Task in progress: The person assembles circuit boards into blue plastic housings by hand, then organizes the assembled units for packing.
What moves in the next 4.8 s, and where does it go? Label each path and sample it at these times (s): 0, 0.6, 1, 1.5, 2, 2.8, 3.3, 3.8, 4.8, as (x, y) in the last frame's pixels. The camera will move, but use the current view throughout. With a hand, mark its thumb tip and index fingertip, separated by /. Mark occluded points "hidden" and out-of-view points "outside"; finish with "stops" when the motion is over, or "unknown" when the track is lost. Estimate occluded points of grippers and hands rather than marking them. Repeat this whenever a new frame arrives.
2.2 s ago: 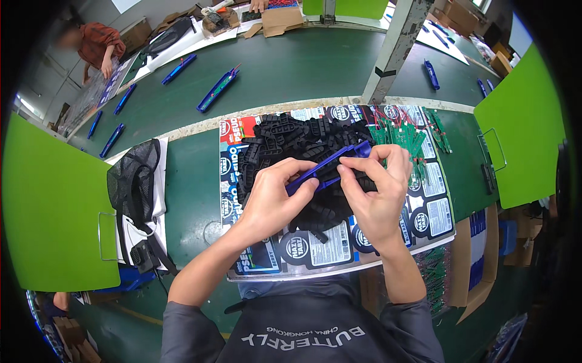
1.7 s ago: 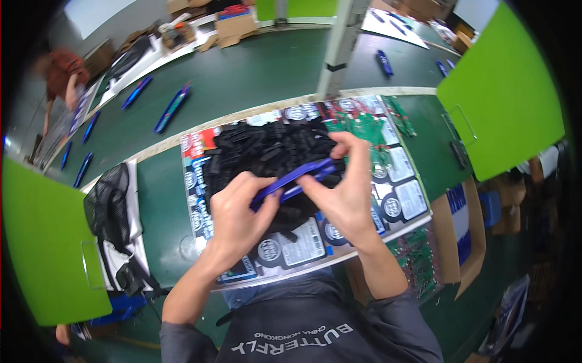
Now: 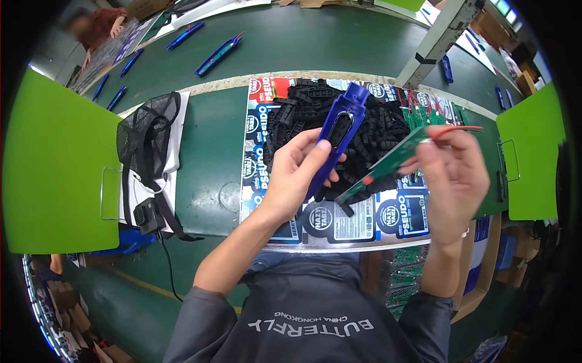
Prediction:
blue plastic housing: (336, 138) (331, 139) (336, 144) (347, 141) (359, 133) (300, 35) (253, 45) stops
green circuit board with wires: (384, 165) (335, 159) (335, 158) (342, 146) (345, 138) (274, 50) (249, 53) (224, 58) (224, 58)
blue plastic housing: (447, 69) (447, 69) (447, 69) (447, 69) (447, 69) (447, 69) (447, 69) (436, 76) (376, 113)
left hand: (326, 143)/(333, 135) (309, 142)/(329, 136) (315, 144)/(333, 140) (325, 146)/(339, 139) (334, 155)/(336, 141) (265, 54)/(263, 50) (282, 34)/(285, 23) (398, 62)/(397, 49) (334, 138)/(336, 123)
right hand: (425, 147)/(432, 126) (356, 150)/(365, 136) (355, 150)/(360, 133) (360, 135)/(367, 120) (355, 131)/(382, 102) (367, 138)/(372, 131) (390, 136)/(392, 124) (389, 140)/(394, 128) (379, 127)/(386, 117)

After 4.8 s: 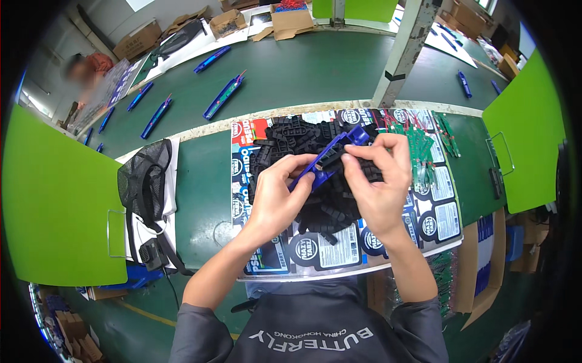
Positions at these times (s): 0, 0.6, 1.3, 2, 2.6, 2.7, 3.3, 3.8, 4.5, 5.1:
blue plastic housing: (329, 158) (341, 184) (325, 181) (315, 171) (317, 174) (318, 174) (323, 176) (326, 174) stops
black button insert: (331, 159) (325, 168) (319, 176) (321, 159) (323, 159) (324, 160) hidden hidden hidden (333, 157)
left hand: (311, 175)/(313, 160) (313, 190)/(312, 180) (304, 191)/(302, 182) (298, 169)/(313, 158) (301, 171)/(318, 160) (302, 170)/(319, 159) (309, 170)/(324, 160) (311, 168)/(326, 159) (314, 168)/(331, 161) (311, 166)/(327, 155)
right hand: (350, 160)/(354, 150) (346, 179)/(371, 145) (399, 132)/(398, 125) (349, 176)/(359, 148) (331, 177)/(336, 156) (331, 177)/(335, 158) (339, 173)/(337, 157) (343, 173)/(343, 155) (344, 172)/(343, 160) (350, 173)/(350, 160)

